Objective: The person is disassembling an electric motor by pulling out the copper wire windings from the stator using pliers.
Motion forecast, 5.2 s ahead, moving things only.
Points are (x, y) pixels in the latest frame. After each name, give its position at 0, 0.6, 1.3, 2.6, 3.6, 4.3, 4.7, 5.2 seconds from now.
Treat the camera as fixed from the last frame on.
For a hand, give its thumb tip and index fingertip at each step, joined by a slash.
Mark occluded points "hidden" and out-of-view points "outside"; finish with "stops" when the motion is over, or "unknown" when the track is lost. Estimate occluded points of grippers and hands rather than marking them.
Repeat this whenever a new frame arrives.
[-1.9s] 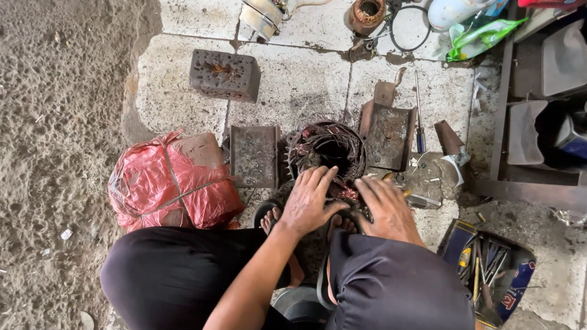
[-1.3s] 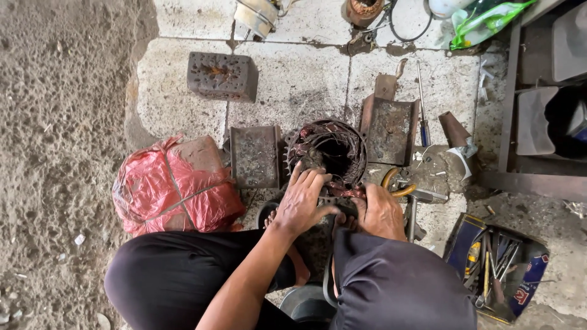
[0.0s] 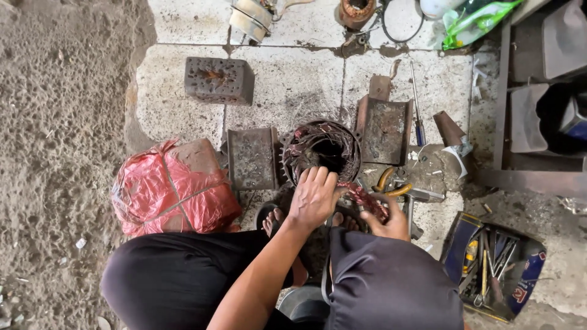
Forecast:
blue finned motor stator housing: (321, 156) (321, 156) (321, 156) (326, 156) (324, 157) (324, 152) (322, 117) (307, 97)
bundle of copper wire windings: (363, 198) (347, 159) (304, 150) (332, 152) (332, 144) (318, 130) (313, 80) (284, 28)
left hand: (347, 193)/(333, 183) (340, 159)/(334, 162) (302, 199)/(304, 191) (360, 199)/(347, 170) (338, 186)/(335, 170) (333, 181)/(326, 166) (329, 135)/(309, 118) (312, 56)/(297, 63)
right hand: (360, 213)/(374, 194) (349, 163)/(355, 165) (303, 158)/(324, 155) (368, 178)/(362, 180) (367, 168)/(369, 161) (355, 124)/(357, 119) (368, 93)/(361, 90) (331, 111)/(325, 107)

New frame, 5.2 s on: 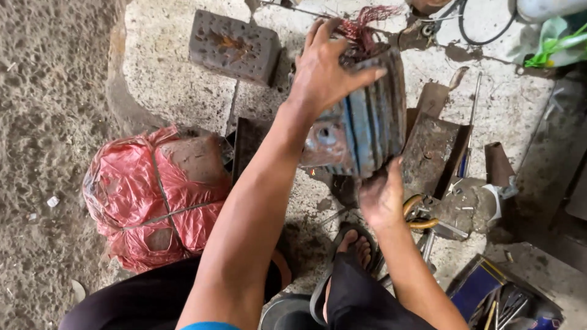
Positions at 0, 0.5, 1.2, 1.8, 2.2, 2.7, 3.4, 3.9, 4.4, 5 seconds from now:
blue finned motor stator housing: (353, 112) (358, 104) (363, 167) (353, 163) (358, 158) (374, 151) (368, 150) (371, 175) (342, 176) (340, 180)
bundle of copper wire windings: (363, 27) (367, 27) (326, 100) (337, 91) (341, 92) (341, 87) (329, 86) (304, 118) hidden hidden
left hand: (383, 69)/(352, 65) (381, 46)/(350, 42) (363, 128)/(330, 126) (351, 119)/(322, 103) (276, 132)/(294, 134) (345, 136)/(319, 123) (334, 131)/(313, 112) (308, 167)/(307, 154) (260, 189)/(262, 189) (258, 169)/(265, 168)
right hand: (396, 161)/(375, 133) (386, 129)/(381, 123) (401, 183)/(391, 179) (386, 186)/(373, 183) (396, 174)/(381, 171) (390, 190)/(393, 185) (408, 152)/(395, 157) (402, 177)/(396, 168) (339, 177)/(349, 173) (361, 173)/(375, 172)

